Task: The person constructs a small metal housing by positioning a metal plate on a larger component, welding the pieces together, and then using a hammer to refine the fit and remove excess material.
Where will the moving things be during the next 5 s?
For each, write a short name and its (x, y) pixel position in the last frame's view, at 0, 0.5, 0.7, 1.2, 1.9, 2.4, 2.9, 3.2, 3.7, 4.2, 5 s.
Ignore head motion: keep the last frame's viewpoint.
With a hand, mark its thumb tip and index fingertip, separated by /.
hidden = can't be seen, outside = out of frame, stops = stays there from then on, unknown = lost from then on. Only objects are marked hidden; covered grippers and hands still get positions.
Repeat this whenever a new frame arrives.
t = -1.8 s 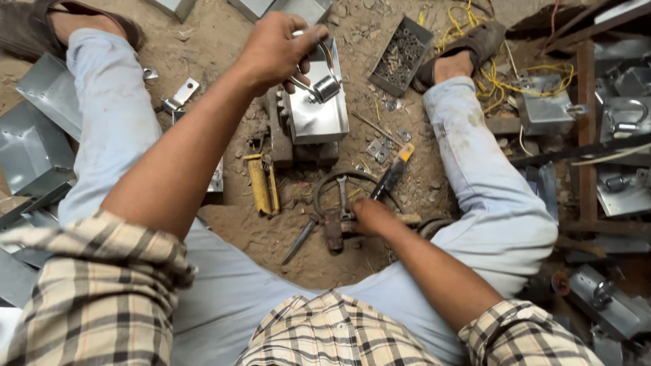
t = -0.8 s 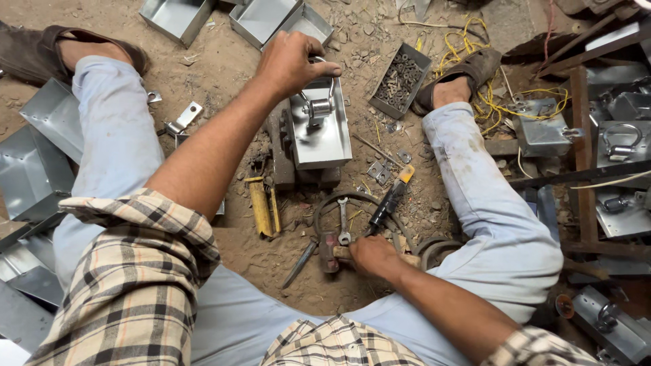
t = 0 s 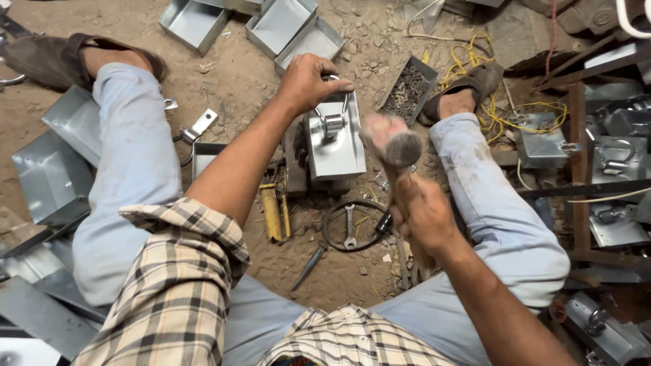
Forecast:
wooden-handled hammer: (402, 173) (369, 147) (375, 141) (353, 147) (375, 142) (378, 127) (401, 114) (367, 145) (366, 138) (347, 149) (359, 135)
left hand: (353, 87)/(346, 79) (356, 88)/(349, 85) (355, 90)/(348, 85) (357, 91)/(349, 82) (354, 93)/(343, 84) (352, 88)/(340, 77) (348, 86)/(338, 81) stops
right hand: (404, 179)/(394, 205) (374, 148)/(368, 177) (383, 146)/(377, 176) (365, 149)/(365, 176) (387, 136)/(384, 166) (398, 124)/(392, 157) (423, 131)/(408, 162) (381, 136)/(380, 166) (389, 145)/(379, 173) (361, 132)/(358, 161) (372, 127)/(375, 159)

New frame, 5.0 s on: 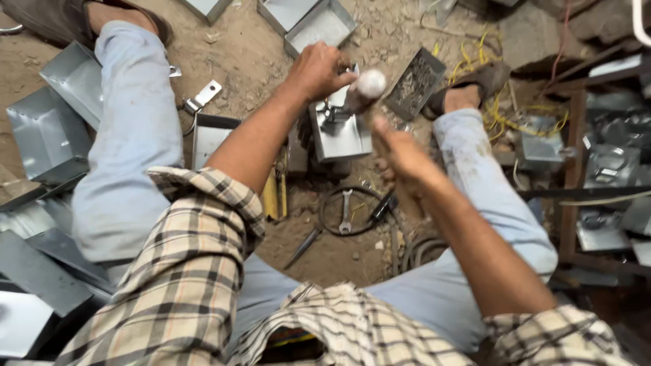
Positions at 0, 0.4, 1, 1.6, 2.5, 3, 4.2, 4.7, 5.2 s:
rectangular steel box with a tab: (340, 120) (340, 120) (340, 120) (340, 120) (340, 115) (334, 116) (341, 124) (337, 111) (304, 111)
chrome U-shaped handle with barrel: (338, 108) (335, 105) (331, 105) (325, 103) (342, 126) (332, 101) (335, 123) hidden hidden
wooden-handled hammer: (379, 124) (379, 119) (372, 128) (393, 215) (363, 251) (361, 255) (361, 252) (355, 251) (377, 210)
left hand: (356, 79)/(347, 67) (354, 79)/(347, 62) (358, 83)/(347, 70) (316, 81)/(324, 62) (346, 167)/(341, 157) (322, 75)/(333, 57) (294, 149)/(313, 135) (341, 110)/(323, 120) (263, 64)/(286, 86)
right hand: (384, 118)/(384, 151) (384, 123)/(381, 154) (376, 123)/(378, 152) (396, 228)/(412, 237) (369, 261)/(377, 252) (367, 260)/(374, 253) (365, 263)/(374, 252) (365, 260)/(375, 248) (380, 226)/(392, 238)

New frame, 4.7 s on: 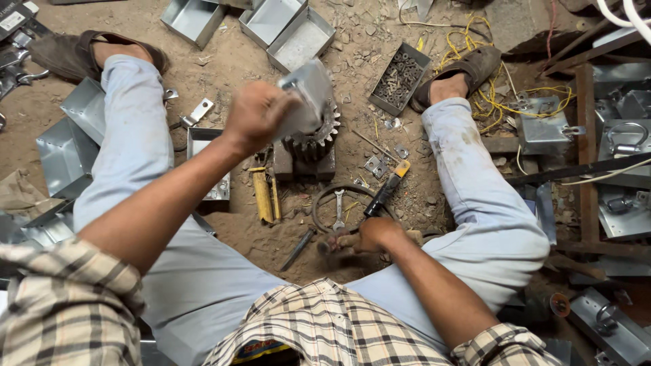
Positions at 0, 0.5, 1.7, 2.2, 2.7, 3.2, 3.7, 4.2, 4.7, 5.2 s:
rectangular steel box with a tab: (303, 100) (280, 105) (282, 104) (279, 119) (278, 122) (282, 119) (281, 106) stops
wooden-handled hammer: (352, 242) (362, 197) (355, 112) (340, 231) (343, 253) stops
yellow and black welding electrode holder: (389, 188) (389, 188) (389, 188) (389, 188) (408, 176) (408, 183) (437, 168) (424, 179) (353, 180) (352, 180)
left hand: (298, 96)/(289, 109) (230, 63)/(259, 83) (222, 76)/(244, 104) (212, 106)/(241, 107) (211, 110)/(240, 112) (214, 108)/(248, 105) (227, 93)/(256, 93) (219, 90)/(253, 96) (223, 85)/(248, 118) (223, 88)/(241, 121)
right hand: (358, 249)/(371, 238) (361, 211)/(377, 223) (358, 114)/(360, 141) (348, 243)/(360, 231) (385, 184)/(392, 195) (408, 179)/(409, 182) (442, 165)/(440, 164) (396, 194)/(420, 164) (333, 201)/(355, 168) (332, 203)/(352, 170)

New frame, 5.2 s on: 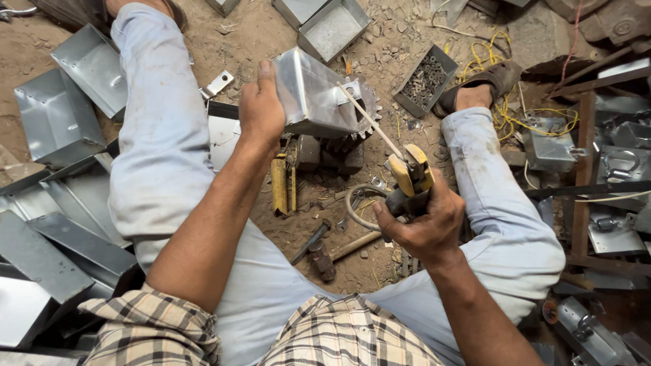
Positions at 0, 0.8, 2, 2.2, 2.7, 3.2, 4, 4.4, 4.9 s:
rectangular steel box with a tab: (314, 96) (314, 96) (316, 98) (314, 97) (312, 99) (315, 100) (316, 99) (317, 99) (303, 104)
yellow and black welding electrode holder: (411, 184) (413, 180) (417, 192) (415, 192) (432, 205) (425, 200) (425, 198) (462, 197) (476, 211)
left hand: (262, 66)/(277, 104) (260, 63)/(276, 101) (261, 70)/(278, 105) (275, 82)/(264, 66) (260, 70)/(277, 106) (261, 70)/(278, 109) (270, 82)/(278, 92) (259, 71)/(287, 89) (241, 83)/(264, 84)
right hand: (377, 204)/(402, 173) (380, 203)/(404, 175) (380, 205)/(404, 183) (382, 208)/(405, 185) (387, 215)/(432, 178) (385, 215)/(410, 184) (382, 216)/(408, 191) (410, 210)/(441, 189) (415, 218)/(438, 199)

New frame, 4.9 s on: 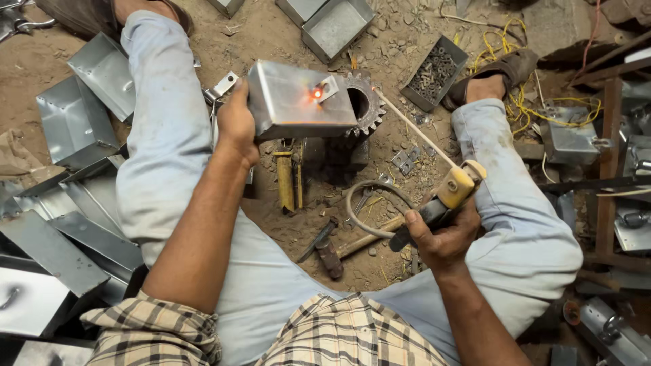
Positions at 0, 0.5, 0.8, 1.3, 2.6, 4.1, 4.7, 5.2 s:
rectangular steel box with a tab: (302, 100) (301, 116) (297, 117) (299, 116) (299, 115) (318, 109) stops
yellow and black welding electrode holder: (447, 199) (400, 173) (384, 177) (384, 176) (375, 177) (407, 175) stops
left hand: (240, 80)/(263, 81) (259, 108)/(278, 106) (260, 117)/(279, 117) (263, 114)/(283, 115) (266, 120)/(281, 116) (264, 131)/(283, 122) (262, 130)/(282, 126) (271, 121)/(287, 118)
right hand: (411, 212)/(436, 193) (370, 189)/(385, 177) (354, 195)/(371, 183) (356, 193)/(372, 178) (351, 197)/(366, 185) (374, 194)/(394, 184) (370, 193)/(391, 182) (372, 195)/(391, 166)

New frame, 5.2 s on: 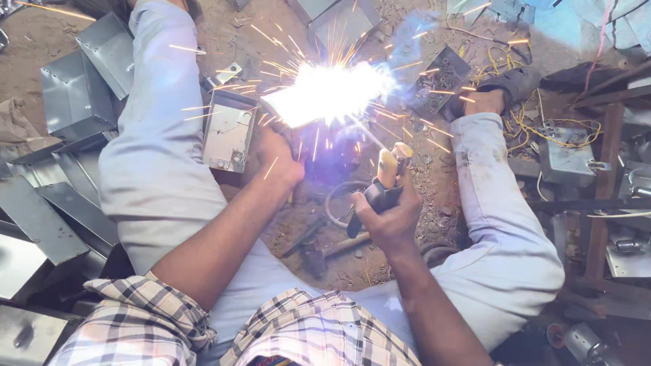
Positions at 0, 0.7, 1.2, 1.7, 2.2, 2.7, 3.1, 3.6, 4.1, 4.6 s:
rectangular steel box with a tab: (317, 106) (319, 109) (321, 109) (321, 108) (318, 107) (319, 111) (321, 109) (321, 109) (340, 106) (338, 113)
yellow and black welding electrode holder: (390, 178) (414, 182) (402, 179) (396, 178) (392, 177) (409, 180) (416, 182) (425, 184) (443, 197) (413, 200)
left hand: (270, 115)/(286, 114) (264, 121)/(285, 112) (262, 123)/(285, 116) (263, 122)/(284, 117) (264, 122)/(282, 122) (262, 120)/(282, 119) (264, 123)/(285, 115) (256, 111)/(278, 103) (294, 107)/(293, 128) (293, 112)/(295, 132)
right hand: (358, 195)/(380, 169) (378, 194)/(400, 183) (366, 195)/(388, 184) (361, 195)/(382, 186) (360, 196)/(385, 159) (373, 193)/(396, 178) (378, 194)/(400, 184) (385, 195)/(407, 183) (399, 214)/(428, 199) (381, 219)/(404, 208)

